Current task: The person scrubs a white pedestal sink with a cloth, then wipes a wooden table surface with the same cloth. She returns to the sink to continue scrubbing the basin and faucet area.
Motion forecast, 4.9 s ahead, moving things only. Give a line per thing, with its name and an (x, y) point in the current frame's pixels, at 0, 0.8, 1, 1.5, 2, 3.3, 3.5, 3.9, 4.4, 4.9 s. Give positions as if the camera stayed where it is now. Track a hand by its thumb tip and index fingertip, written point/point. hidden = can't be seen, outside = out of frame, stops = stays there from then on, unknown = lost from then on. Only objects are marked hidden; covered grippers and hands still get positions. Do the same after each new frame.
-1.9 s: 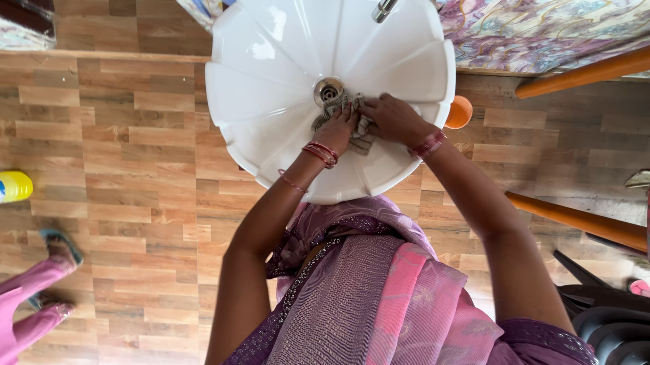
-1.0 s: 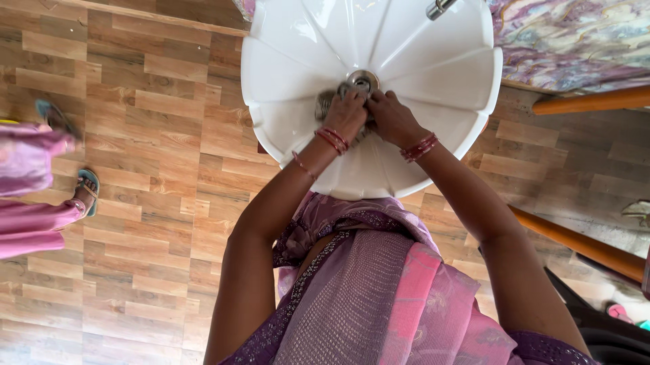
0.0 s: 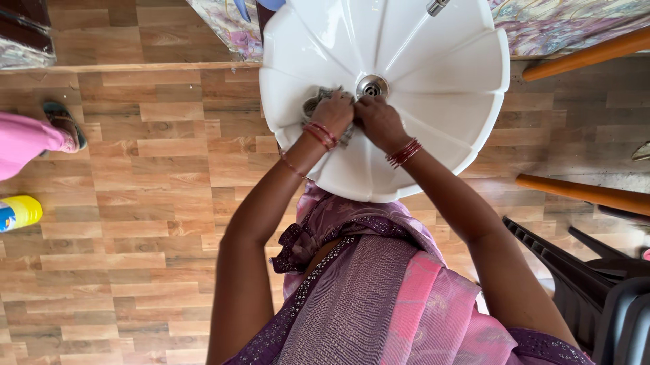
grey and white checked cloth: (330, 109) (314, 71) (323, 70) (329, 70) (350, 26) (350, 106) (378, 136) (342, 117) (334, 161) (295, 113)
left hand: (347, 110)/(344, 107) (332, 84)/(329, 75) (345, 80)/(341, 75) (348, 87)/(348, 81) (343, 53)/(347, 44) (350, 122)/(351, 112) (383, 151)/(379, 138) (347, 121)/(350, 113) (323, 174)/(327, 164) (304, 108)/(303, 104)
right hand: (354, 121)/(357, 112) (341, 86)/(331, 67) (351, 88)/(342, 71) (361, 80)/(351, 66) (366, 33)/(356, 21) (361, 104)/(344, 99) (383, 129)/(369, 126) (351, 115)/(339, 107) (344, 159)/(334, 154) (311, 111)/(294, 99)

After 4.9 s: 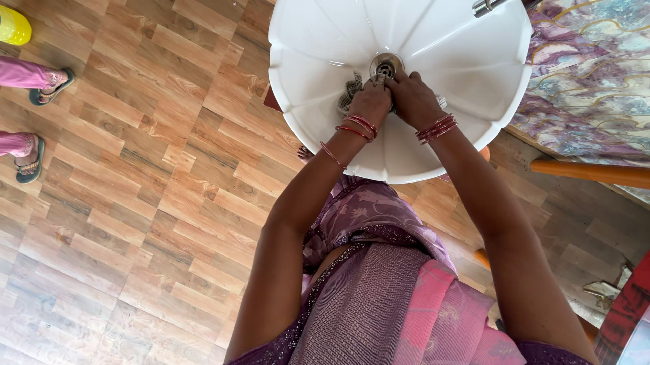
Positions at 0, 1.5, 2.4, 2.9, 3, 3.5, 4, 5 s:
grey and white checked cloth: (374, 97) (301, 101) (339, 128) (362, 111) (362, 134) (375, 89) (414, 143) (389, 114)
left hand: (383, 98)/(382, 93) (312, 118)/(312, 114) (333, 136)/(338, 129) (356, 128)/(359, 121) (360, 149)/(362, 143) (381, 91)/(383, 82) (400, 156)/(400, 147) (396, 127)/(392, 115)
right hand: (393, 104)/(385, 84) (334, 131)/(321, 114) (361, 138)/(351, 129) (379, 121)/(367, 103) (384, 144)/(373, 128) (392, 87)/(381, 78) (432, 141)/(421, 132) (411, 109)/(399, 102)

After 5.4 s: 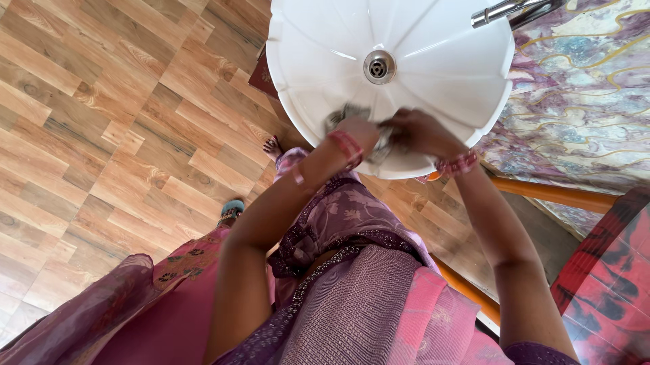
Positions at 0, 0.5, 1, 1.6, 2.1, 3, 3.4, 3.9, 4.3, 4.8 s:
grey and white checked cloth: (366, 132) (343, 96) (330, 147) (333, 95) (303, 77) (353, 28) (348, 88) (415, 54) (377, 115) (431, 78)
left hand: (366, 141)/(364, 142) (349, 112)/(351, 104) (322, 143)/(324, 141) (336, 102)/(336, 100) (307, 89)/(305, 87) (349, 54)/(355, 30) (348, 105)/(356, 91) (393, 55)/(419, 40) (365, 112)/(384, 110) (405, 79)/(437, 69)
right hand: (391, 139)/(379, 126) (371, 108)/(365, 95) (352, 159)/(345, 145) (361, 117)/(357, 103) (332, 107)/(323, 88) (363, 53)/(362, 36) (367, 109)/(366, 96) (429, 61)/(434, 41) (400, 132)/(398, 112) (443, 97)/(448, 81)

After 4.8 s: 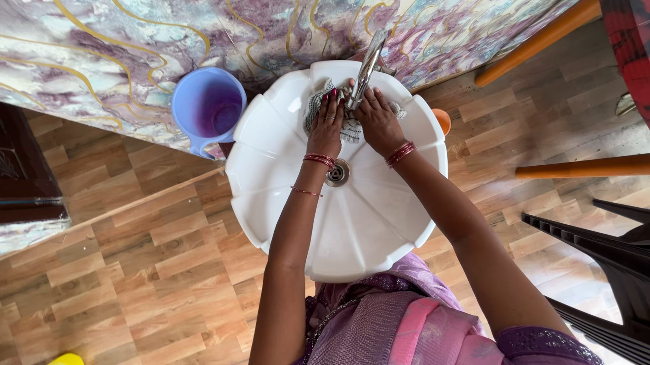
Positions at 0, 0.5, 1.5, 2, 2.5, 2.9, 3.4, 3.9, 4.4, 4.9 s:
grey and white checked cloth: (343, 112) (359, 170) (392, 190) (366, 157) (398, 222) (354, 177) (380, 228) (352, 178) (348, 217) (333, 177)
left hand: (331, 127)/(341, 99) (359, 185)/(363, 161) (393, 209)/(390, 187) (370, 173)/(363, 153) (391, 242)/(389, 224) (352, 186)/(350, 167) (371, 233)/(370, 232) (360, 189)/(361, 174) (345, 223)/(344, 216) (340, 193)/(339, 185)
right hand: (363, 115)/(353, 104) (381, 166)/(369, 157) (409, 179)/(398, 179) (376, 150)/(378, 150) (419, 211)/(402, 214) (371, 165)/(360, 166) (398, 224)/(387, 218) (376, 181)/(362, 177) (363, 216)/(352, 211) (358, 180)/(340, 175)

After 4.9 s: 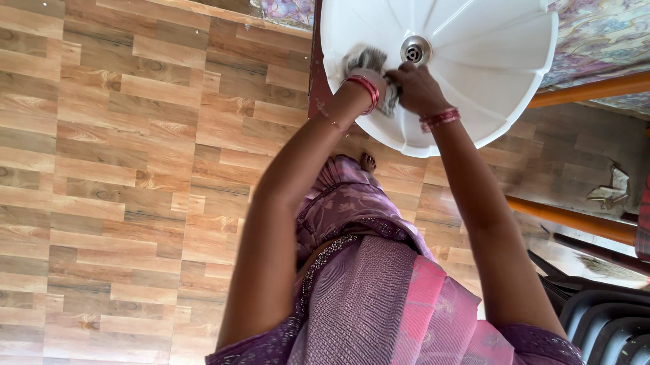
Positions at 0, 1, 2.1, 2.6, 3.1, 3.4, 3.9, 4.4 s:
grey and white checked cloth: (374, 75) (318, 6) outside (317, 53) (366, 93) (341, 51) (375, 60) (342, 52)
left hand: (370, 98)/(371, 91) (319, 29)/outside (342, 18)/outside (326, 73)/(325, 66) (364, 98)/(372, 95) (343, 70)/(356, 64) (371, 79)/(380, 66) (345, 87)/(353, 72)
right hand: (400, 89)/(386, 74) (344, 13)/outside outside (340, 67)/(332, 51) (387, 106)/(381, 101) (370, 84)/(370, 82) (392, 84)/(396, 64) (372, 93)/(376, 60)

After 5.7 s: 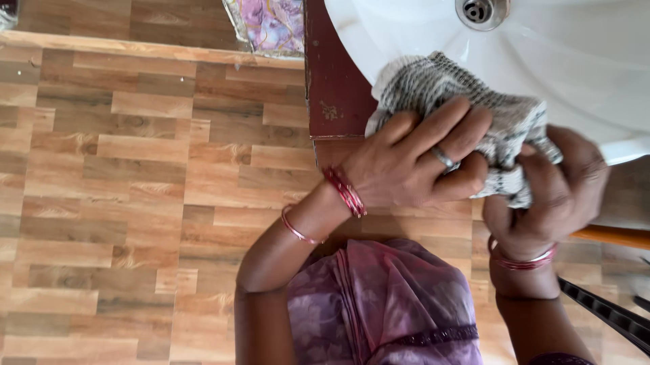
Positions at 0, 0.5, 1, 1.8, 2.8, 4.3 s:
grey and white checked cloth: (462, 122) (430, 187) (401, 248) (390, 208) (361, 193) (548, 247)

